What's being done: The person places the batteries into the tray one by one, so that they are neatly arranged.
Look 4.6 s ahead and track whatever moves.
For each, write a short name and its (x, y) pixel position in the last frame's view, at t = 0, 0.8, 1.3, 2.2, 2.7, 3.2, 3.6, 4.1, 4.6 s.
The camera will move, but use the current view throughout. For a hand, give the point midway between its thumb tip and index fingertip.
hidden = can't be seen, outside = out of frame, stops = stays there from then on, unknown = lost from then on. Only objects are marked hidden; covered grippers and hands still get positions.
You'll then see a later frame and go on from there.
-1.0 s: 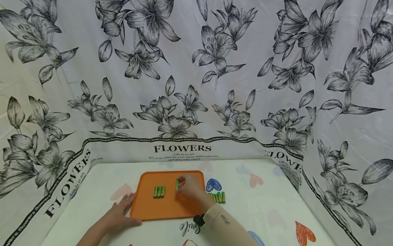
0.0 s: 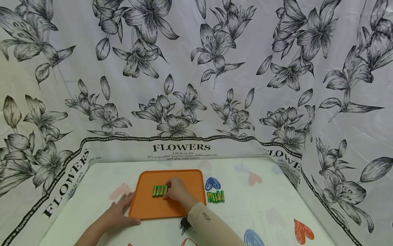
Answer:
green battery: (222, 196) (222, 196) (222, 196) (222, 196) (222, 196) (223, 195) (223, 190) (217, 187) (209, 184)
right hand: (159, 192) (166, 184) (180, 181) (211, 186) (217, 197) (218, 199) (219, 193) (212, 190) (204, 186)

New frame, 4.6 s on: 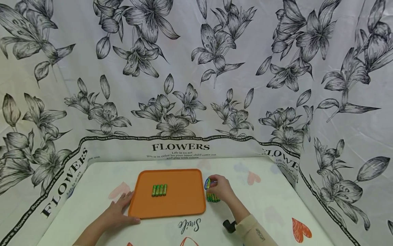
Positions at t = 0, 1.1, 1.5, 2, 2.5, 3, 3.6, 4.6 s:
green battery: (209, 184) (183, 183) (175, 187) (169, 189) stops
right hand: (203, 185) (177, 185) (168, 190) (163, 191) (161, 190) (165, 189) (181, 187) (208, 186)

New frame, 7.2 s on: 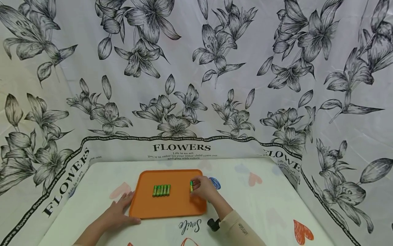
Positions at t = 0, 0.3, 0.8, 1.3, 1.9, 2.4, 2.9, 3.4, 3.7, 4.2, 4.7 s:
green battery: (192, 186) (183, 187) (174, 188) stops
right hand: (186, 189) (177, 191) (167, 192) (165, 192) (169, 188) (181, 182) (195, 179) (208, 190) (210, 198) (211, 201) (210, 194)

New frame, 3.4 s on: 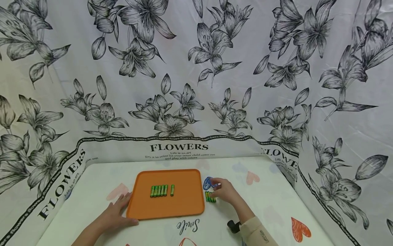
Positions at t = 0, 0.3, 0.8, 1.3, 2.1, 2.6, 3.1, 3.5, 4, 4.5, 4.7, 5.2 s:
green battery: (214, 197) (214, 197) (214, 196) (212, 191) (198, 185) (183, 185) (177, 189) (174, 190) stops
right hand: (205, 189) (208, 197) (209, 200) (208, 194) (192, 187) (178, 187) (171, 191) (168, 192) (166, 192) (168, 191) (172, 189) (184, 187)

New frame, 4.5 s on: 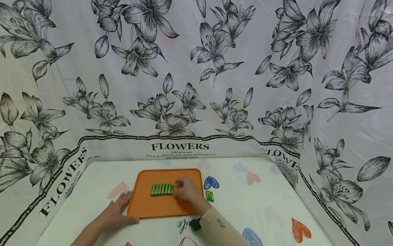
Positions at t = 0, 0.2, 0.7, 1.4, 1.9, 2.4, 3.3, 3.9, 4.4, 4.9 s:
green battery: (212, 196) (212, 196) (212, 196) (212, 196) (212, 196) (212, 194) (199, 186) (187, 183) (178, 184) (174, 188)
right hand: (169, 190) (172, 188) (185, 186) (203, 187) (206, 198) (207, 196) (194, 189) (181, 186) (172, 187) (167, 190)

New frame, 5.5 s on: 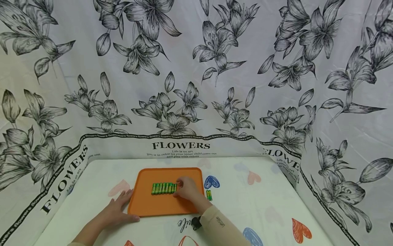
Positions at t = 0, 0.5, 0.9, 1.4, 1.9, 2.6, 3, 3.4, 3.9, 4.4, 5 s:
green battery: (210, 195) (210, 195) (210, 195) (210, 195) (210, 195) (213, 190) (207, 183) (200, 181) (188, 182) (179, 187) (178, 188)
right hand: (169, 190) (179, 185) (188, 183) (201, 189) (203, 198) (207, 193) (200, 184) (194, 182) (181, 184) (172, 189) (171, 189)

